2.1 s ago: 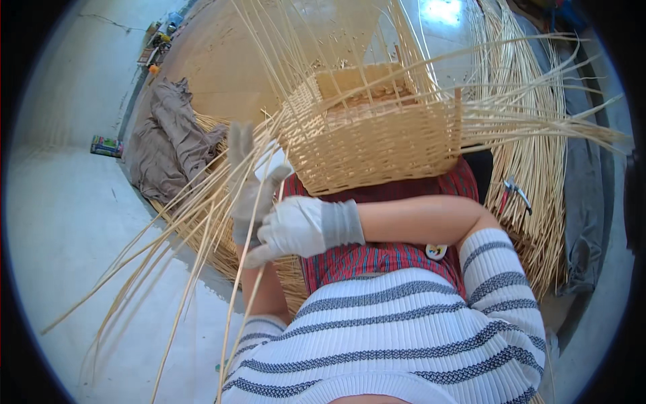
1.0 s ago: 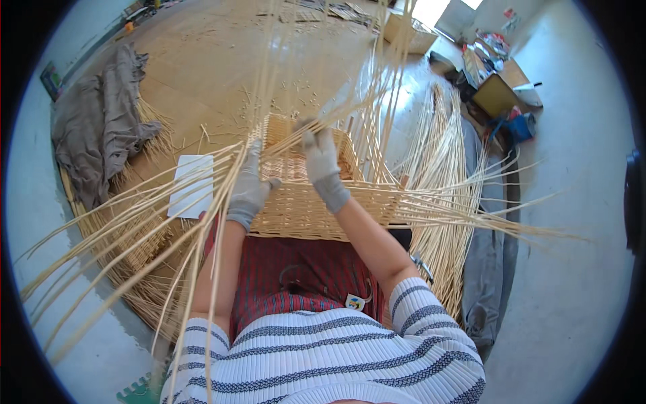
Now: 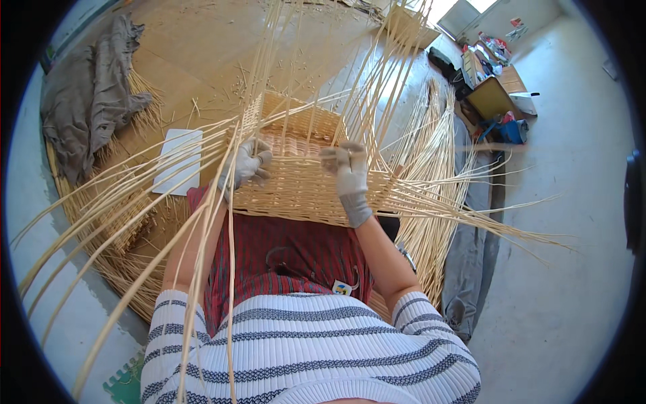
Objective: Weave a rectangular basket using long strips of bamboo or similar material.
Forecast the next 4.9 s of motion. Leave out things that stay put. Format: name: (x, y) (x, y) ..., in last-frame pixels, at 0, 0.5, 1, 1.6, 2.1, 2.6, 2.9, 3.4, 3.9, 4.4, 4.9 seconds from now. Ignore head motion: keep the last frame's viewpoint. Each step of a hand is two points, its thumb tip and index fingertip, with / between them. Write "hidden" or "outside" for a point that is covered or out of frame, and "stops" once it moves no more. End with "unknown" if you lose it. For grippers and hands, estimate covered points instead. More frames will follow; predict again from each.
rectangular woven basket: (303, 165) (311, 164) (308, 163) (314, 162) (325, 169) (318, 169) (311, 160) (306, 162) (309, 169) (306, 160) (305, 162)
left hand: (271, 150)/(268, 149) (279, 146)/(271, 135) (315, 153)/(307, 158) (362, 153)/(356, 160) (249, 173)/(243, 166) (233, 167)/(225, 132) (194, 178)/(204, 163) (260, 159)/(253, 156) (267, 156)/(255, 148) (246, 152)/(247, 156) (296, 156)/(290, 162)
right hand: (340, 149)/(342, 144) (372, 166)/(371, 157) (362, 127)/(365, 112) (397, 119)/(413, 100) (342, 208)/(338, 200) (206, 273)/(205, 266) (352, 154)/(339, 159) (330, 157)/(331, 153) (269, 78)/(272, 72) (342, 169)/(339, 166) (330, 129)/(339, 110)

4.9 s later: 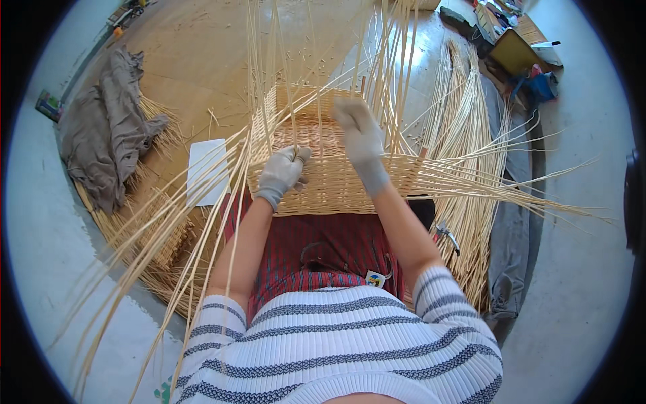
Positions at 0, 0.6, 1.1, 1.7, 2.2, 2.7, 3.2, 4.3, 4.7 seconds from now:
rectangular woven basket: (323, 154) (327, 151) (334, 155) (325, 152) (336, 153) (333, 154) (321, 152) stops
left hand: (311, 150)/(308, 156) (318, 127)/(306, 118) (354, 148)/(345, 152) (377, 177)/(387, 156) (246, 182)/(236, 152) (241, 185)/(232, 158) (281, 147)/(278, 142) (331, 143)/(326, 148) (341, 129)/(323, 128)
right hand: (339, 116)/(344, 94) (401, 154)/(407, 148) (439, 160)/(438, 154) (381, 157)/(380, 140) (254, 81)/(278, 74) (270, 105)/(260, 100) (343, 148)/(344, 143) (370, 117)/(379, 99) (404, 151)/(400, 143)

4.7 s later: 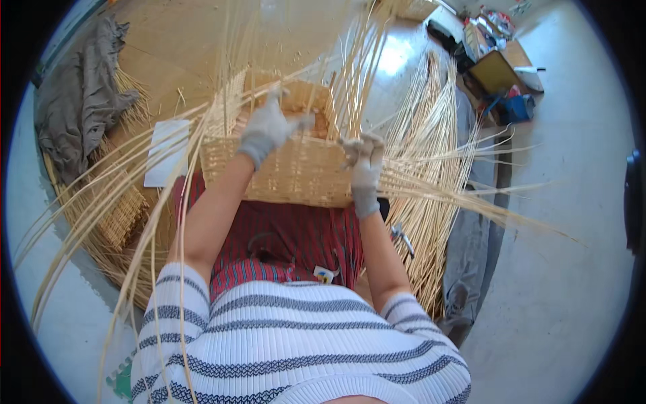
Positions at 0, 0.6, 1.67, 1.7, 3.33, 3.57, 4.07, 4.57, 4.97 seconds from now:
left hand: (303, 122)/(286, 119) (336, 136)/(332, 144) (180, 177)/(180, 166) (182, 182)/(183, 169) (229, 136)/(216, 126) (228, 143)/(223, 139) (210, 146)/(210, 144) (270, 128)/(268, 137) (298, 120)/(291, 112)
right hand: (364, 149)/(361, 142) (362, 90)/(376, 60) (168, 249)/(154, 231) (164, 258)/(150, 242) (244, 62)/(244, 34) (252, 71)/(258, 28) (325, 143)/(324, 142) (303, 78)/(315, 52) (362, 150)/(363, 147)

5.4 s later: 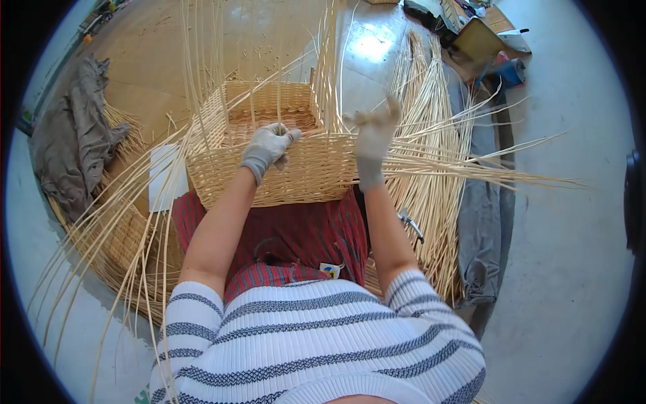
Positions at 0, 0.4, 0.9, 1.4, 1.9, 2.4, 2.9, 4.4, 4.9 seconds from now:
rectangular woven basket: (271, 144) (275, 147) (267, 146) (266, 147) (269, 147) (249, 150) (276, 144) (279, 149) (278, 150)
left hand: (298, 128)/(289, 141) (300, 131)/(288, 141) (297, 129)/(288, 140) (325, 145)/(335, 116) (344, 149)/(358, 119) (335, 137)/(342, 123) (303, 100)/(306, 111) (206, 184)/(196, 170) (201, 183)/(192, 163)
right hand: (361, 113)/(377, 90) (327, 123)/(327, 119) (299, 122)/(310, 114) (391, 136)/(397, 133) (408, 129)/(412, 130) (356, 159)/(348, 152) (341, 132)/(360, 131) (202, 127)/(220, 113) (194, 89)/(191, 96)

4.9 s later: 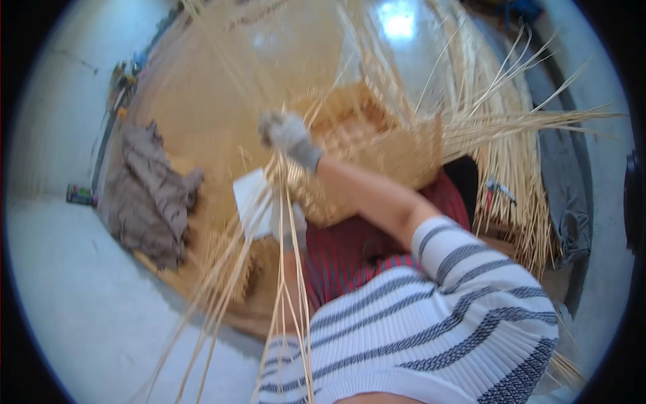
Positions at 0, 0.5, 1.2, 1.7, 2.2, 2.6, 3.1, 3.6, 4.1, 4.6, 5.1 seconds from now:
rectangular woven basket: (358, 151) (351, 158) (349, 158) (349, 155) (355, 149) (352, 150) (351, 150) (346, 152) (346, 153) (350, 156) (342, 163)
left hand: (294, 203)/(279, 187) (299, 205)/(276, 197) (313, 165)/(308, 162) (317, 154)/(303, 145) (349, 145)/(348, 152) (341, 145)/(332, 141) (387, 147)/(387, 125) (387, 153)/(385, 120) (385, 151)/(388, 120) (282, 199)/(275, 197) (280, 188)/(271, 174)
right hand: (261, 119)/(260, 126) (256, 132)/(252, 120) (322, 135)/(316, 119) (398, 138)/(395, 135) (366, 119)/(361, 105) (431, 130)/(431, 115) (421, 111)/(428, 112) (427, 117)/(432, 107) (445, 101)/(441, 81) (365, 205)/(358, 201) (296, 250)/(299, 239)

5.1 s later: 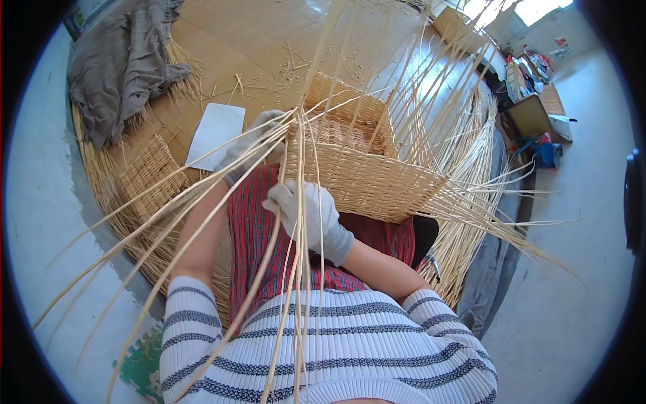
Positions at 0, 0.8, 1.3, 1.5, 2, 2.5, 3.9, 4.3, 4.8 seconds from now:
left hand: (279, 137)/(278, 117) (292, 131)/(286, 118) (310, 155)/(306, 144) (341, 138)/(334, 142) (353, 164)/(373, 141) (402, 172)/(421, 163) (289, 161)/(287, 124) (301, 165)/(316, 131) (337, 168)/(363, 142)
right hand: (266, 208)/(275, 199) (327, 60)/(326, 38) (390, 165)/(392, 164) (383, 137)/(390, 126) (411, 130)/(418, 115) (450, 162)/(468, 157) (366, 138)/(372, 126) (369, 102)/(387, 74) (412, 138)/(418, 120)

